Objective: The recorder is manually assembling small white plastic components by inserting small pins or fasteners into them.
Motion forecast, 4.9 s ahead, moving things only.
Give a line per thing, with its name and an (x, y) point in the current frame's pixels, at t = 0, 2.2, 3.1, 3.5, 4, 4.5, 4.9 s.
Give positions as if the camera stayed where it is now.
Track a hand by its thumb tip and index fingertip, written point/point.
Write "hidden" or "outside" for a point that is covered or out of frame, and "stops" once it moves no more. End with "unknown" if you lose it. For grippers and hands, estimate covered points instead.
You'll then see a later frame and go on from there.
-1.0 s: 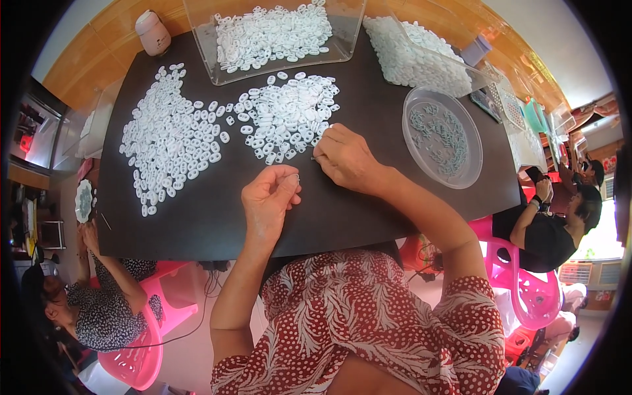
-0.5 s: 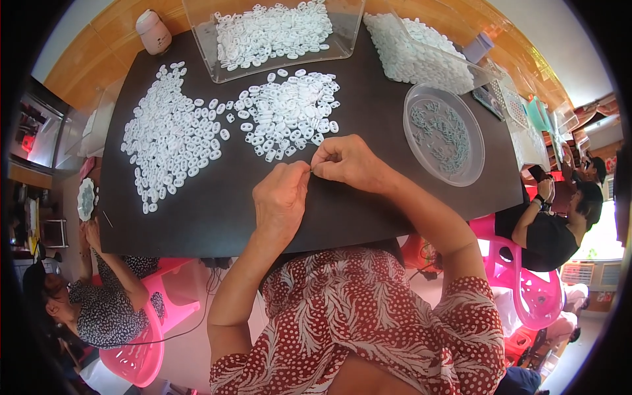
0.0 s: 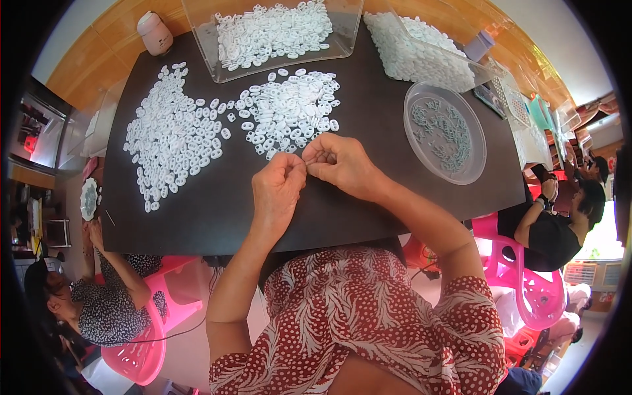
small metal spring pin: (306, 165) (305, 164) (305, 179) stops
left hand: (301, 166)/(302, 169) (302, 165)/(301, 168) (298, 178)/(300, 172) (300, 184)/(301, 175) (301, 185)/(302, 178) unknown
right hand: (309, 167)/(308, 158) (315, 165)/(313, 161) (314, 178)/(312, 178) (313, 182)/(310, 180) (310, 182)/(310, 186) (314, 178)/(314, 181) (342, 133)/(343, 127)

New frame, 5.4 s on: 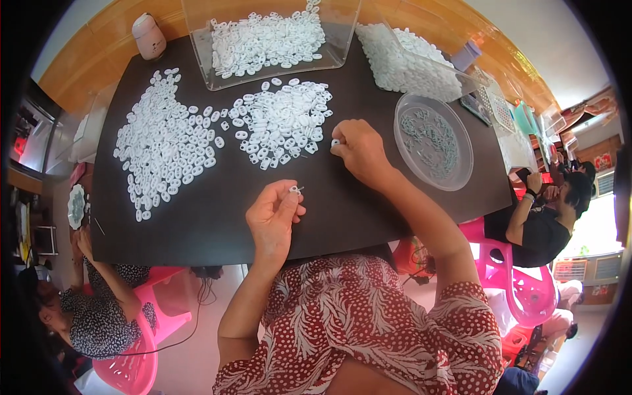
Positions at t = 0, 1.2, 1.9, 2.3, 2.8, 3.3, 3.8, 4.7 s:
small white plastic insert: hidden (298, 197) (296, 198) (297, 198) (299, 196) (304, 202) (304, 207) (299, 212)
white oval plastic shell: (336, 143) (309, 183) (301, 188) (299, 193) (300, 195) (305, 196) (306, 202) (301, 209)
right hand: (338, 144)/(336, 134) (319, 179)/(316, 176) (311, 188)/(309, 183) (311, 190)/(309, 187) (310, 193)/(308, 190) (308, 209)/(310, 190) (308, 211)/(310, 196) (305, 219)/(306, 199)

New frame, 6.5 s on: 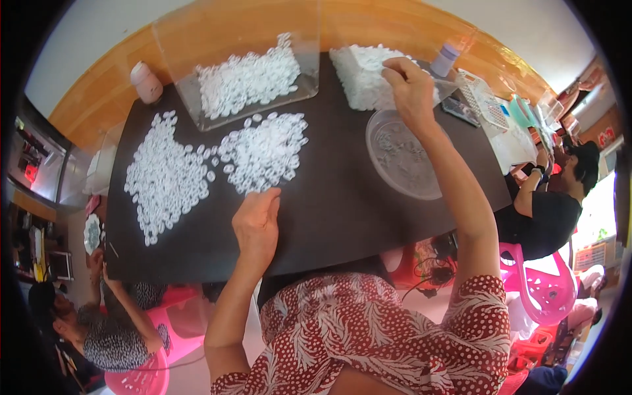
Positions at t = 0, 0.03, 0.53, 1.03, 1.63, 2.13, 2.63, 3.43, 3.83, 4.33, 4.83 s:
small white plastic insert: hidden hidden hidden hidden hidden hidden hidden (278, 212) (281, 219) (281, 224) (282, 227)
small metal spring pin: hidden hidden hidden hidden hidden hidden hidden (293, 207) (288, 217) (288, 223) (288, 226)
left hand: (275, 200)/(276, 191) (275, 200)/(276, 192) (263, 202)/(262, 195) (262, 207)/(262, 199) (250, 212)/(250, 205) (264, 193)/(264, 184) (272, 183)/(271, 181) (275, 209)/(277, 210) (275, 218)/(277, 211) (282, 224)/(282, 220) (285, 227)/(284, 224)
right hand: (387, 72)/(387, 65) (387, 69)/(388, 63) (378, 62)/(373, 56) (293, 184)/(292, 182) (287, 182)/(290, 183) (304, 188)/(305, 185) (321, 196)/(322, 190) (300, 209)/(297, 203) (295, 218)/(292, 210) (297, 222)/(294, 215) (294, 226)/(292, 220)

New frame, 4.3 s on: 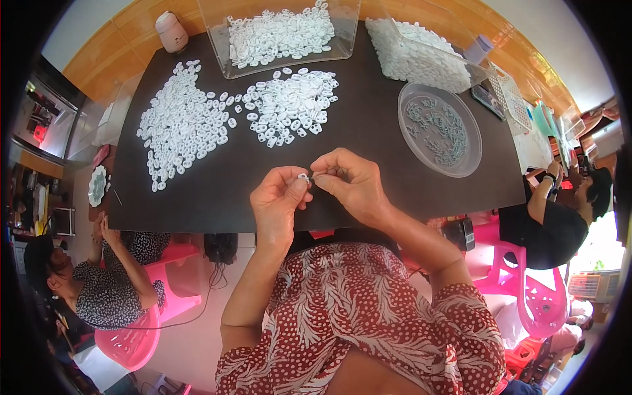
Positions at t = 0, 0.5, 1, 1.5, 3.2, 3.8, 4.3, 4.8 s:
right hand: (319, 178)/(317, 170) (316, 181)/(315, 174) (312, 183)/(313, 177) (313, 184)/(312, 176) (342, 125)/(338, 120) (345, 127)/(341, 124) (343, 129)/(338, 124) (341, 145)/(332, 140)

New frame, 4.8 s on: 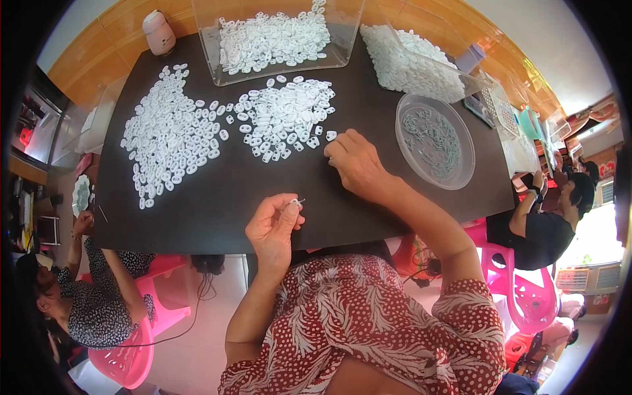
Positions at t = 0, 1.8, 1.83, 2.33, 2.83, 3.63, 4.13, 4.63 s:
white oval plastic shell: hidden (306, 185) (306, 185) (304, 187) (304, 189) (300, 196) stops
right hand: (338, 158)/(329, 153) (313, 188)/(310, 181) (313, 187)/(309, 181) (313, 189)/(308, 183) (311, 190)/(308, 185) (311, 199)/(306, 194) (310, 208)/(309, 194) (310, 210)/(309, 192)

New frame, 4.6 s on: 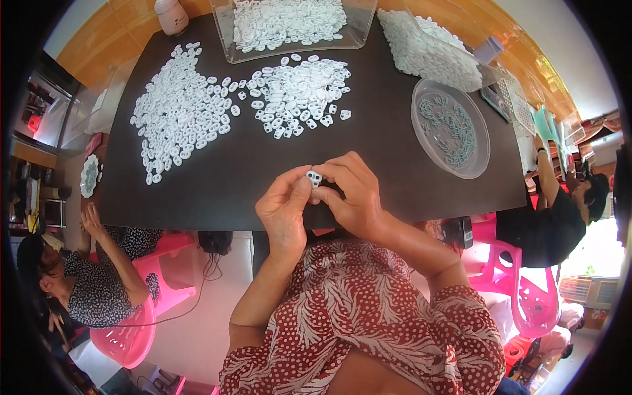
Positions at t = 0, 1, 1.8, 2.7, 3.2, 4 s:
small white plastic insert: (313, 183) (309, 189) (311, 190) (310, 197) (364, 139) hidden
white oval plastic shell: (314, 178) (309, 184) (311, 188) (310, 196) (364, 139) hidden
left hand: (306, 178)/(309, 168) (298, 188)/(301, 176) (300, 195)/(302, 176) (298, 199)/(303, 187) (320, 176)/(321, 163) (333, 123)/(333, 119)
right hand: (321, 188)/(320, 170) (315, 195)/(315, 176) (315, 196)/(320, 180) (308, 199)/(316, 187) (370, 146)/(374, 140) (437, 42)/(437, 34)

